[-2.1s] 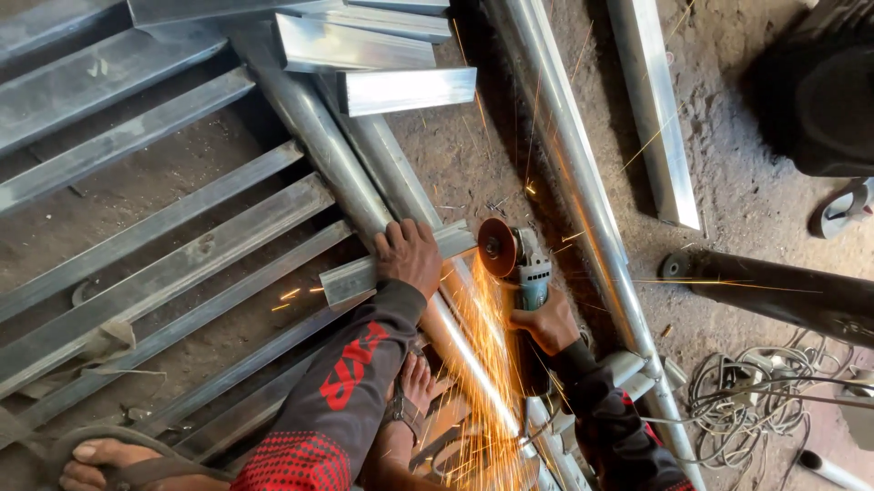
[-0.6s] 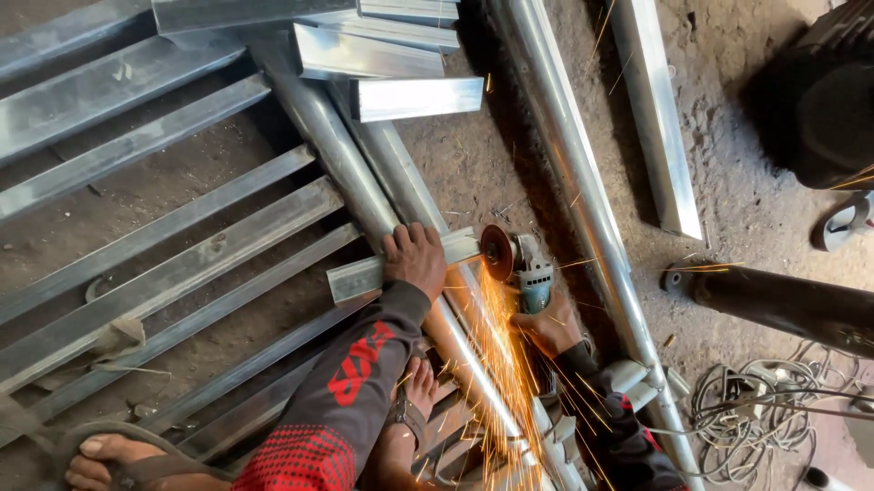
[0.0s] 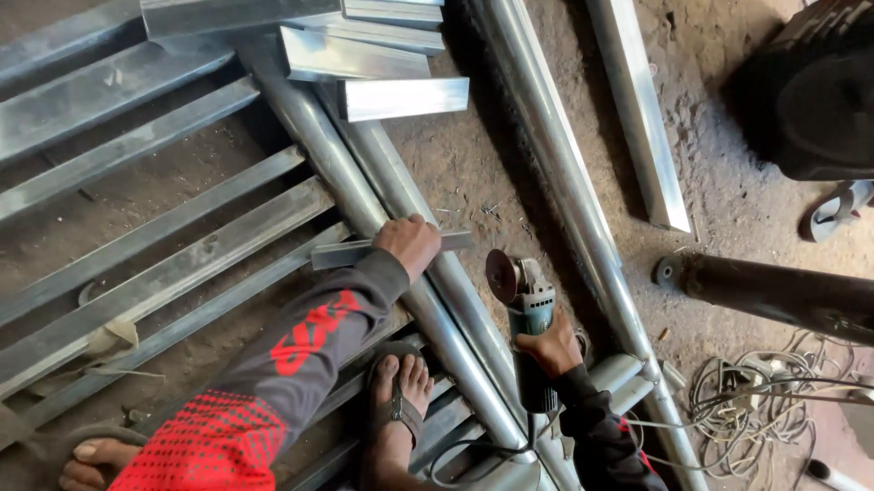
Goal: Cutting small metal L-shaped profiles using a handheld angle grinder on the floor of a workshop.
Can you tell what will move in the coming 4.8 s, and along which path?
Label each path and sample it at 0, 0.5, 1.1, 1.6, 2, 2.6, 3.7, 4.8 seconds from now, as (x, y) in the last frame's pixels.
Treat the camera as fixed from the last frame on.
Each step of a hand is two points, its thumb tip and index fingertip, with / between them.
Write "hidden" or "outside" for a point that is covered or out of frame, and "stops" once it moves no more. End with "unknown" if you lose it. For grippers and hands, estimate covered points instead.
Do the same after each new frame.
teal angle grinder with red disc: (527, 303) (516, 295) (516, 288) (512, 287) (510, 283) (534, 318) (514, 293) (507, 285)
short silver metal L-profile: (391, 248) (395, 238) (394, 237) (393, 237) (393, 236) (375, 223) (379, 226) (384, 226)
left hand: (421, 240)/(419, 241) (422, 251)/(429, 229) (429, 263)/(430, 230) (427, 259)/(423, 235) (426, 261)/(427, 231) (374, 204)/(350, 197) (401, 222)/(401, 226) (405, 228)/(404, 228)
right hand: (502, 339)/(530, 319) (495, 332)/(515, 317) (502, 328)/(521, 310) (489, 326)/(513, 307) (483, 308)/(513, 292) (517, 349)/(529, 331) (489, 328)/(512, 313) (480, 325)/(508, 310)

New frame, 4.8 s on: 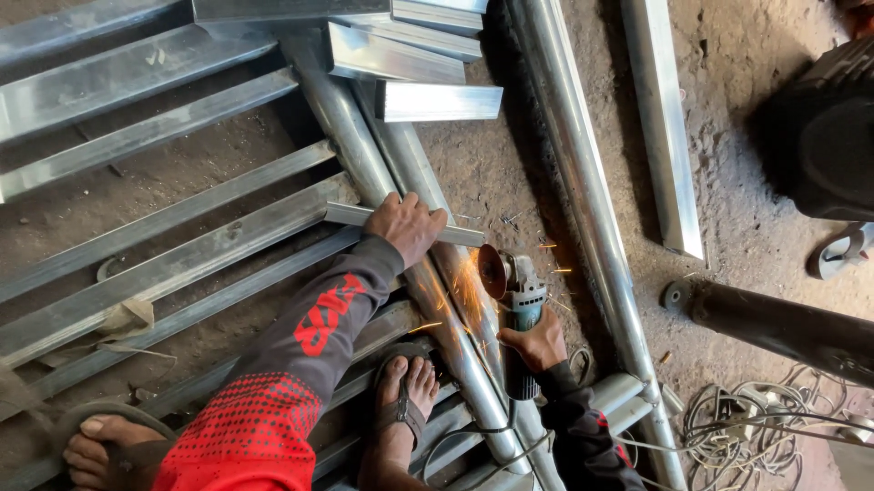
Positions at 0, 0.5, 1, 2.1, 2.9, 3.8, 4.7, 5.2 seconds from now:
teal angle grinder with red disc: (522, 295) (522, 284) (520, 284) (519, 277) (532, 281) (537, 270) stops
short silver metal L-profile: (406, 225) (405, 226) (404, 227) (403, 225) (415, 262) stops
left hand: (425, 229)/(425, 229) (422, 228)/(425, 230) (424, 227)/(423, 229) (428, 228)/(420, 229) (446, 258)/(433, 240) (450, 248)/(437, 242) stops
right hand: (491, 332)/(520, 320) (483, 314)/(521, 293) (497, 326)/(516, 307) (493, 311)/(520, 301) (506, 314)/(526, 302) (516, 300)/(536, 287) (518, 306)/(532, 286) (518, 311)/(545, 285)

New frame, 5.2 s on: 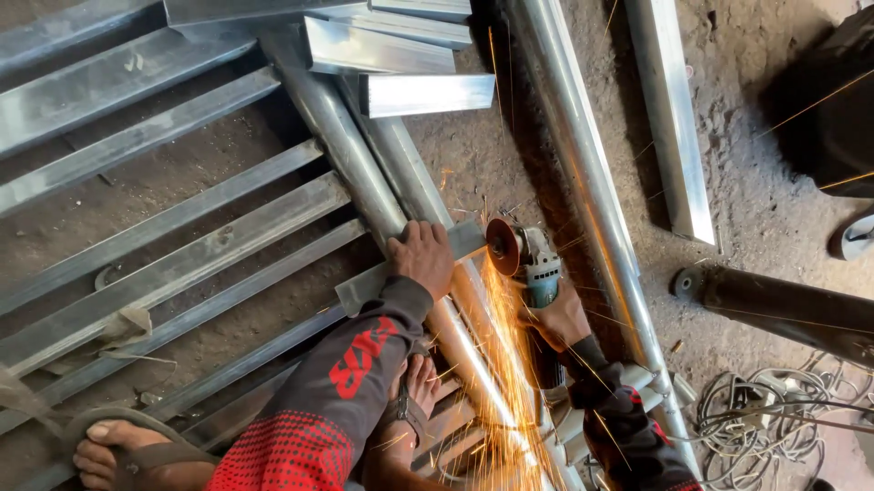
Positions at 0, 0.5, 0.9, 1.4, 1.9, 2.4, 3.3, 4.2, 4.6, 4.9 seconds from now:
teal angle grinder with red disc: (535, 269) (535, 308) (530, 301) (530, 294) (531, 287) (526, 288) (548, 311) (542, 331) (536, 316) (535, 307)
short silver metal L-profile: (411, 266) (404, 242) (404, 238) (405, 236) (405, 234) (405, 236) (409, 249) (428, 246) (416, 245) (416, 248)
left hand: (444, 253)/(433, 244) (433, 228)/(431, 234) (432, 255)/(435, 237) (437, 261)/(438, 236) (437, 257)/(439, 233) (439, 260)/(437, 235) (435, 241)/(440, 233) (436, 265)/(449, 215) (436, 236)/(437, 240) (436, 232)/(439, 238)
right hand: (518, 308)/(545, 280) (506, 346)/(528, 329) (506, 336)/(526, 319) (518, 332)/(542, 303) (508, 332)/(531, 310) (487, 321)/(523, 290) (525, 338)/(537, 333) (516, 362)/(533, 351) (508, 347)/(532, 332) (512, 345)/(536, 328)

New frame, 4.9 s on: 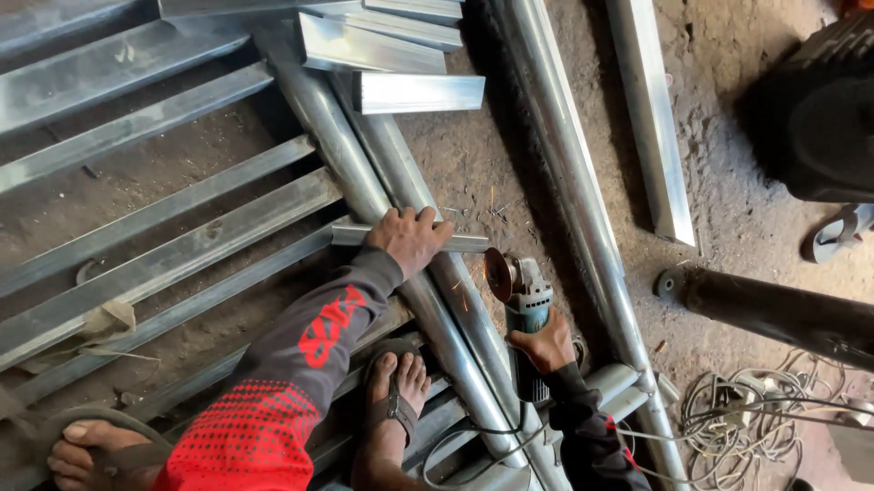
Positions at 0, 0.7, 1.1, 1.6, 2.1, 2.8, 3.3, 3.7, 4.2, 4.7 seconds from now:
teal angle grinder with red disc: (526, 300) (529, 297) (529, 296) (531, 289) (529, 292) (537, 295) (531, 279) (528, 274) (529, 273) (534, 268)
short silver metal L-profile: (410, 240) (411, 240) (410, 240) (409, 243) (408, 244) (406, 248) (414, 258) stops
left hand: (429, 225)/(432, 230) (436, 224)/(430, 233) (437, 225)/(432, 232) (433, 226)/(429, 237) (432, 229)/(430, 236) (419, 254)/(429, 231) (436, 263)/(425, 238) (436, 256)/(424, 239) (437, 247)/(424, 237) (442, 249)/(425, 238)
right hand: (504, 337)/(527, 321) (502, 332)/(526, 315) (508, 332)/(538, 298) (503, 330)/(527, 307) (506, 328)/(528, 297) (514, 328)/(536, 308) (503, 312)/(522, 298) stops

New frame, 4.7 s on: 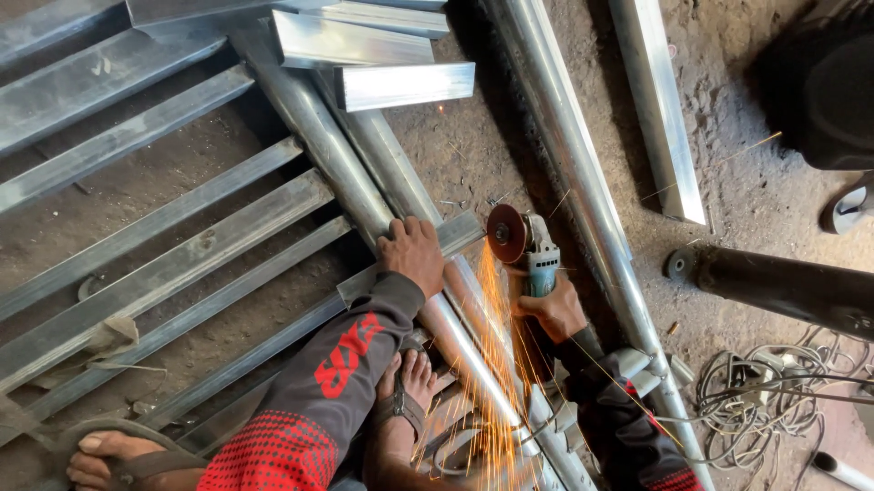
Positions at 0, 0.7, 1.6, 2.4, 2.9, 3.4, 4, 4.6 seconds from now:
teal angle grinder with red disc: (533, 263) (534, 263) (532, 267) (530, 308) (516, 301) (518, 294) (509, 295) (509, 292)
short silver metal L-profile: (411, 258) (410, 261) (409, 263) (391, 234) (395, 232) stops
left hand: (437, 248)/(420, 238) (432, 249)/(422, 240) (433, 246)/(426, 243) (419, 235)/(419, 238) (414, 231)/(420, 235) (424, 248)/(421, 231) (421, 233)/(425, 227) (418, 242)/(423, 229)
right hand: (508, 307)/(526, 292) (508, 306)/(531, 288) (501, 313)/(525, 286) (513, 349)/(531, 332) (492, 339)/(514, 322) (493, 327)/(520, 307) (482, 328)/(514, 313) (484, 324)/(510, 308)

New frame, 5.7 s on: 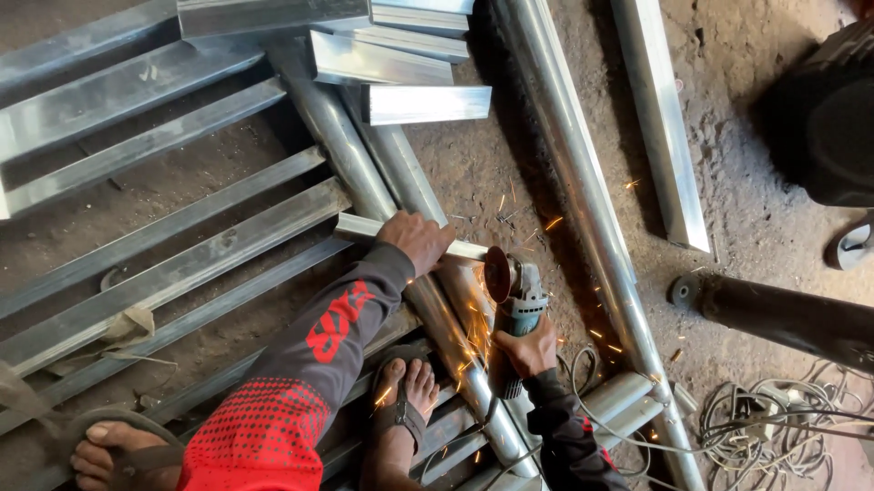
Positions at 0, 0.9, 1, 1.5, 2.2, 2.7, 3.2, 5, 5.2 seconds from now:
left hand: (431, 264)/(435, 242) (431, 254)/(435, 241) (431, 258)/(436, 243) (434, 267)/(441, 236) (436, 267)/(439, 239) (430, 265)/(437, 241) (429, 262)/(436, 243) (333, 26)/outside outside
right hand: (489, 331)/(512, 318) (495, 334)/(523, 318) (487, 329)/(528, 307) (492, 334)/(519, 315) (502, 333)/(526, 317) (492, 333)/(512, 320) (498, 337)/(523, 317) unknown

